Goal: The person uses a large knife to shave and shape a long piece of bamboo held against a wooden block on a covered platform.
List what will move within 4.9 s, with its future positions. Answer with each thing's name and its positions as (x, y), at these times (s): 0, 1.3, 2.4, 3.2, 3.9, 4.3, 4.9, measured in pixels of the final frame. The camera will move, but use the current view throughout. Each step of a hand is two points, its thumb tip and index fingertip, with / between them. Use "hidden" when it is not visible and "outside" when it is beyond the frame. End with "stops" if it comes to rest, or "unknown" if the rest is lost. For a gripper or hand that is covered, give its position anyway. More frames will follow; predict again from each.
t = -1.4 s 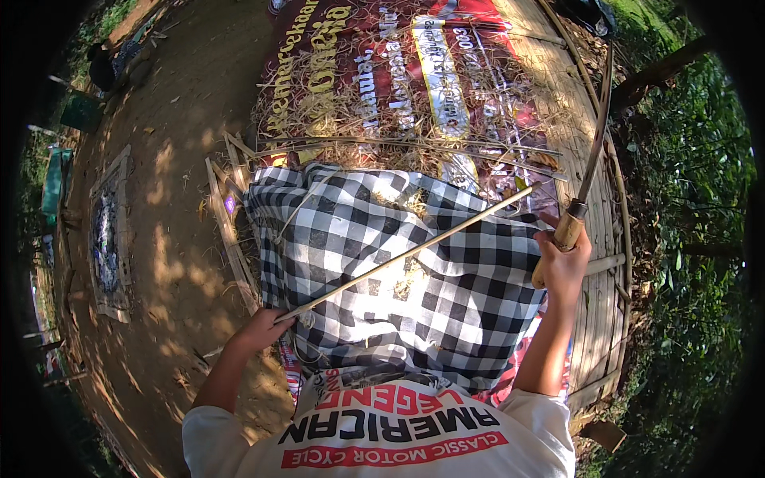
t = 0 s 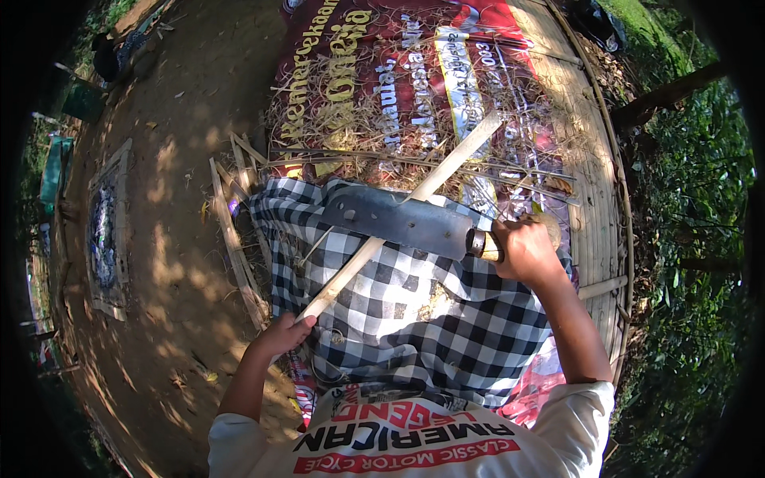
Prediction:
large knife with wooden handle: (430, 228) (420, 194) (402, 219) (494, 175) (495, 163) (527, 153) (490, 160)
long bamboo strip: (373, 244) (379, 222) (374, 224) (386, 223) (388, 213) (386, 216) (380, 199)
left hand: (313, 317)/(301, 335) (315, 309)/(304, 326) (312, 307)/(303, 320) (314, 297)/(302, 310) (313, 296)/(299, 308) (313, 295)/(300, 308) (316, 294)/(306, 312)
right hand: (505, 251)/(498, 229) (479, 237)/(479, 221) (473, 244)/(474, 229) (529, 225)/(534, 215) (527, 224)/(533, 211) (540, 219)/(551, 205) (515, 259)/(524, 241)

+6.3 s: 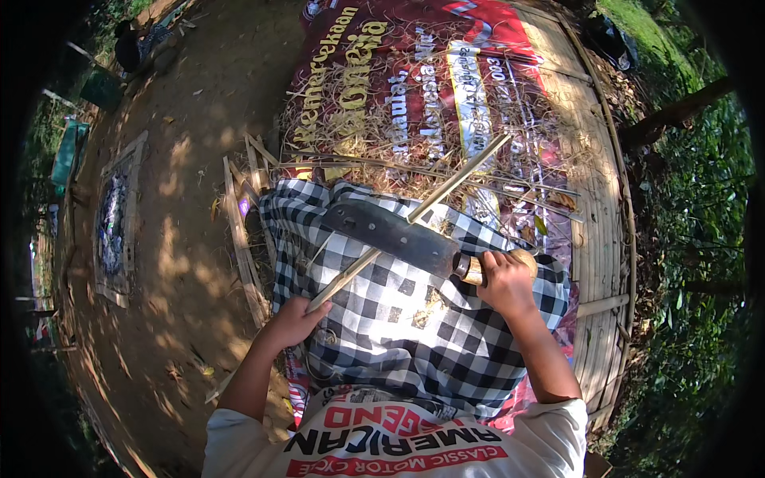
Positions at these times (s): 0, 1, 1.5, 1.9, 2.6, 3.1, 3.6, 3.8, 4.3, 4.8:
large knife with wooden handle: (422, 247) (408, 235) (422, 226) (464, 205) (468, 201) (485, 192) (502, 187) (467, 209) (492, 190) (520, 180)
long bamboo strip: (366, 258) (369, 255) (371, 258) (374, 259) (378, 243) (383, 244) (390, 245) stops
right hand: (485, 275)/(488, 263) (469, 267)/(471, 262) (477, 265)/(479, 257) (514, 252)/(515, 242) (510, 261)/(515, 251) (522, 247)/(526, 235) (542, 235)/(547, 225) (517, 255)/(521, 242) (531, 245)/(536, 237) (552, 235)/(558, 230)

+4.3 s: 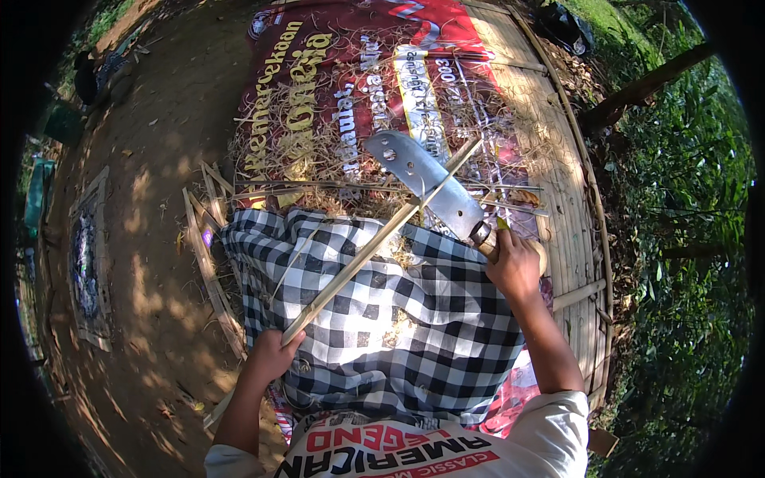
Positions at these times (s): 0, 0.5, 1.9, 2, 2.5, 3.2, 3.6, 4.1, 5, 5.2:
large knife with wooden handle: (449, 201) (478, 186) (547, 179) (560, 176) (355, 274) (371, 268) (415, 245) (384, 248) (496, 171) (512, 174)
long bamboo strip: (353, 268) (355, 267) (347, 272) (345, 277) (335, 287) (339, 283) (338, 283) (339, 281) (338, 261) (334, 261)
right hand: (495, 251)/(500, 243) (517, 238)/(523, 232) (533, 237)/(540, 234) (535, 240)/(542, 242) (423, 294)/(424, 285) (435, 286)/(437, 271) (473, 265)/(474, 245) (446, 279)/(444, 264) (505, 241)/(514, 227) (503, 242)/(507, 238)

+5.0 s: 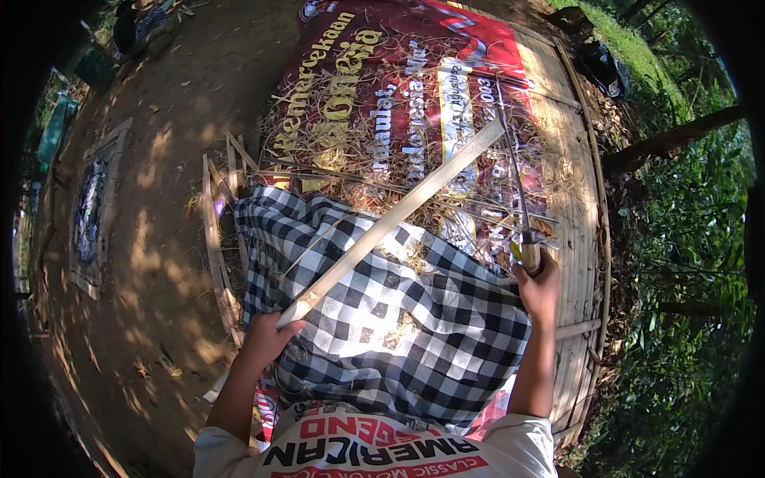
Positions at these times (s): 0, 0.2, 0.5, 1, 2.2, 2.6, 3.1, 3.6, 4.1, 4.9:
large knife with wooden handle: (521, 197) (537, 203) (419, 221) (379, 263) (540, 207) (483, 243) (494, 244) (514, 243) (475, 248) (496, 247)
long bamboo strip: (354, 255) (350, 255) (350, 259) (337, 280) (358, 275) (363, 273) (361, 272) (364, 273) (360, 278) (369, 272)
right hand: (518, 264)/(528, 253) (518, 265)/(522, 262) (439, 298)/(449, 279) (420, 300)/(444, 275) (531, 266)/(515, 264) (496, 299)/(468, 305) (479, 299)/(485, 295) (486, 306)/(497, 298) (459, 316)/(471, 301) (466, 320)/(475, 304)

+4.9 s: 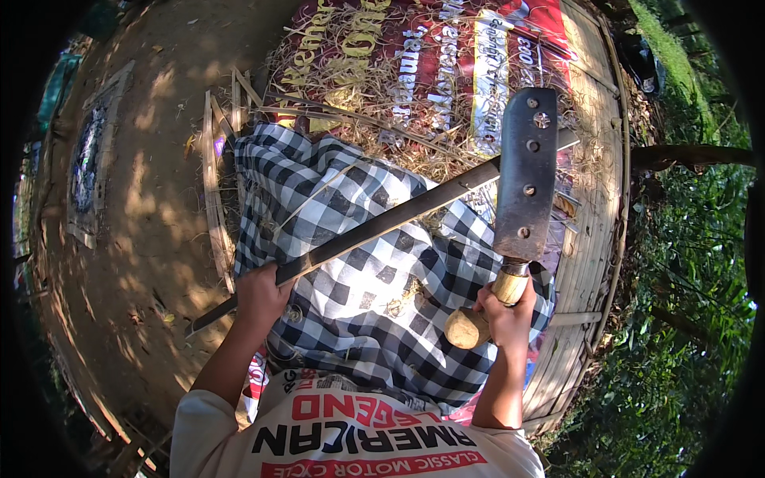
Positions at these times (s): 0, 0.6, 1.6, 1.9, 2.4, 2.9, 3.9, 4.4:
large knife with wooden handle: (522, 221) (441, 234) (455, 228) (472, 235) (361, 271) (470, 238) (513, 215) (518, 202)
long bamboo strip: (375, 227) (376, 225) (347, 237) (350, 235) (357, 232) (341, 250) (353, 236) (367, 224)
left hand: (295, 277)/(276, 279) (296, 275)/(275, 276) (303, 274)/(280, 279) (299, 275)/(280, 276) (305, 273)/(283, 276) (308, 282)/(287, 272) (308, 263)/(290, 247) (308, 264)/(289, 259)
right hand: (478, 297)/(490, 280) (450, 309)/(459, 289) (435, 303)/(447, 281) (443, 307)/(454, 291) (387, 337)/(396, 309) (450, 312)/(463, 297) (491, 277)/(501, 262) (501, 274)/(510, 257)

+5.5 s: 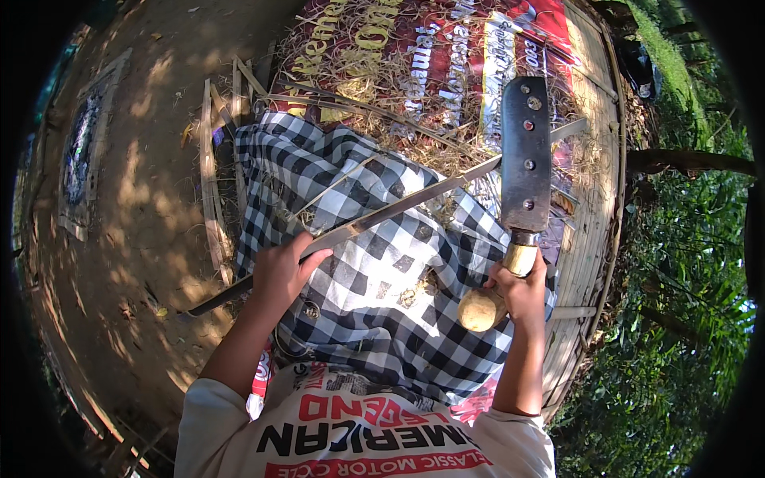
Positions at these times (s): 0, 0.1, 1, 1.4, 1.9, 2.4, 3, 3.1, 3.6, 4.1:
large knife with wooden handle: (525, 201) (453, 223) (473, 212) (442, 231) (398, 262) (464, 229) (442, 200) (406, 221) (409, 223) (453, 176)
long bamboo strip: (380, 215) (374, 218) (371, 218) (370, 218) (373, 216) (383, 215) (371, 202) (360, 202) (356, 204) (366, 202)
left hand: (330, 254)/(310, 248) (330, 252)/(308, 247) (332, 252)/(309, 247) (332, 251)/(310, 246) (331, 252)/(307, 247) (318, 258)/(300, 253) (292, 273)/(280, 281) (289, 272)/(277, 286) (293, 274)/(285, 278) (297, 273)/(288, 269)
right hand: (496, 268)/(507, 245) (455, 300)/(460, 272) (466, 293)/(472, 268) (436, 315)/(441, 285) (422, 335)/(421, 307) (464, 311)/(471, 289) (476, 282)/(495, 249) (455, 283)/(471, 248) (478, 241)/(479, 238) (495, 232)/(500, 216)

